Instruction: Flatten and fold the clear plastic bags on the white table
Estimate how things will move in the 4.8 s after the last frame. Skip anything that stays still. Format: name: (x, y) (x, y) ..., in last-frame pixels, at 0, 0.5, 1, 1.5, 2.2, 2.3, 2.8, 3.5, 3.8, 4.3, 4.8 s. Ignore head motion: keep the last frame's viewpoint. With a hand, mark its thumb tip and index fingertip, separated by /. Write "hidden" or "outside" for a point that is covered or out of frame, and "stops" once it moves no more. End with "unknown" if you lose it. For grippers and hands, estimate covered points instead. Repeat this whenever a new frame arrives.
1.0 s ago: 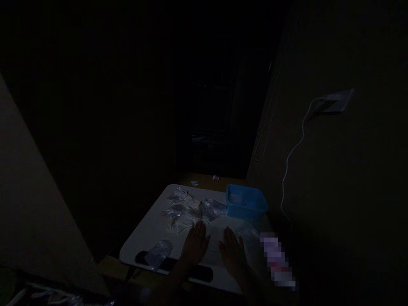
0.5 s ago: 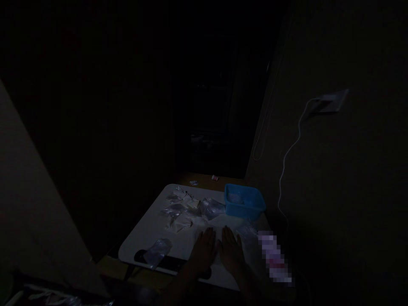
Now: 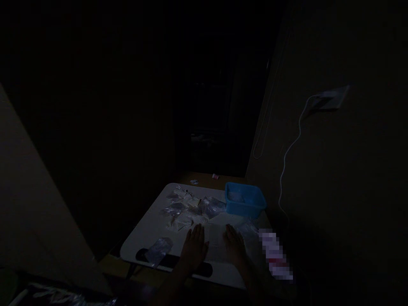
left hand: (207, 242)/(205, 229) (207, 242)/(204, 229) (202, 236)/(201, 225) (218, 249)/(220, 237) (205, 244)/(203, 230) (205, 244)/(203, 230) (205, 244)/(203, 231) (218, 242)/(219, 231) (211, 239)/(209, 226) stops
right hand: (226, 239)/(221, 233) (213, 248)/(213, 234) (220, 248)/(223, 234) (221, 249)/(222, 235) (228, 241)/(227, 231) (222, 241)/(220, 229) (220, 243)/(222, 230) (222, 244)/(224, 230) (222, 243)/(224, 230) (217, 236)/(215, 226) (223, 240)/(224, 228)

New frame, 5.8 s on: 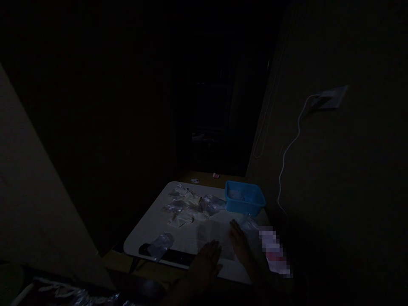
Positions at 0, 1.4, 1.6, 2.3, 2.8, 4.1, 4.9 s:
small clear plastic bag: (216, 237) (215, 235) (215, 244) (216, 247) (222, 248) (214, 249) (214, 247)
left hand: (221, 267)/(224, 249) (209, 221)/(209, 225) (211, 231)/(210, 235) (205, 236)/(205, 243) (207, 243)/(213, 231) (211, 252)/(214, 235) (212, 248)/(213, 234)
right hand: (231, 235)/(228, 225) (229, 233)/(224, 237) (224, 237)/(225, 243) (229, 245)/(228, 244) (238, 234)/(234, 226) (210, 252)/(209, 237) (217, 249)/(217, 234)

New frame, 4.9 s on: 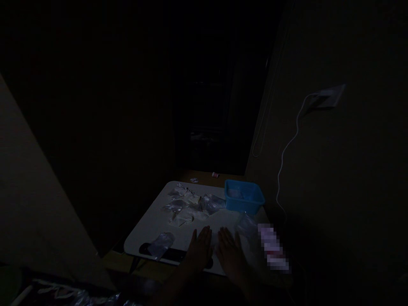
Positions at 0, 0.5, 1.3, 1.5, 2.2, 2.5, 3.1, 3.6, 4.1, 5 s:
small clear plastic bag: (215, 245) (222, 245) (220, 242) (221, 246) (213, 236) (216, 235) (214, 241) hidden hidden hidden
left hand: (212, 247)/(213, 232) (214, 245)/(214, 232) (212, 243)/(212, 227) (213, 238)/(215, 229) (212, 230)/(213, 234) (211, 232)/(213, 235) (204, 232)/(209, 232) (209, 245)/(213, 230) stops
right hand: (217, 247)/(217, 233) (231, 247)/(231, 236) (217, 230)/(219, 231) (222, 241)/(221, 238) (218, 236)/(217, 239) (221, 236)/(222, 244) (228, 231)/(224, 230) (211, 243)/(208, 228) (207, 243)/(206, 230) (210, 245)/(209, 231)

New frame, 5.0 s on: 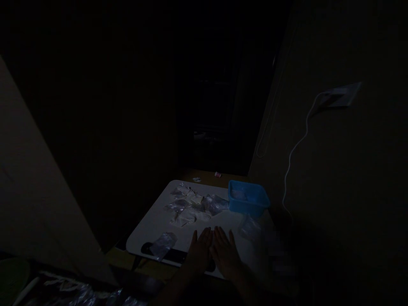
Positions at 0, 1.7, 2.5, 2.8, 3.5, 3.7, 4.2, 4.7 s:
small clear plastic bag: hidden (217, 243) (216, 230) (218, 239) (220, 240) (221, 240) (223, 240) (219, 240)
right hand: (213, 247)/(212, 232) (220, 242)/(219, 242) (223, 228)/(219, 229) (232, 251)/(222, 242) (214, 246)/(213, 232) (214, 245)/(214, 231) (229, 244)/(229, 233) (224, 250)/(217, 238)

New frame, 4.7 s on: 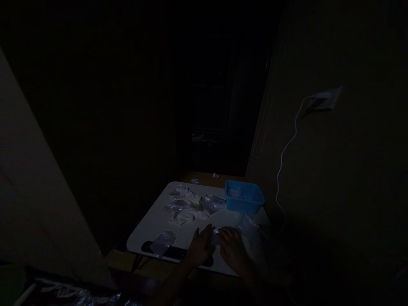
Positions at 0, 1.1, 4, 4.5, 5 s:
large clear plastic bag: (247, 225) (247, 225) (247, 225) (245, 222) (234, 221)
left hand: (211, 247)/(214, 228) (210, 239)/(215, 229) (208, 200)/(210, 199) (204, 219)/(206, 223) (215, 224)/(218, 218)
right hand: (222, 247)/(215, 235) (225, 238)/(221, 226) unknown

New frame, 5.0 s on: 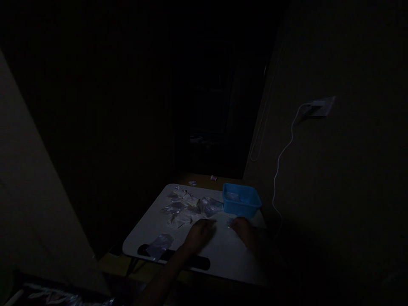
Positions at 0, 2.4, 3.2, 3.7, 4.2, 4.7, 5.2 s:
large clear plastic bag: (231, 224) (220, 226) (213, 225) (210, 231) (218, 224) (223, 230) (217, 226)
left hand: (212, 227)/(215, 221) (215, 223)/(212, 225) (207, 216)/(205, 219) (200, 212)/(200, 221) (210, 228)/(209, 215) (213, 226)/(208, 232) (206, 210)/(203, 211)
right hand: (231, 224)/(231, 227) (227, 220)/(226, 227) (222, 227)/(221, 225) (222, 226)/(222, 227) (227, 216)/(227, 212) (233, 217)/(232, 214) (232, 204)/(233, 209)

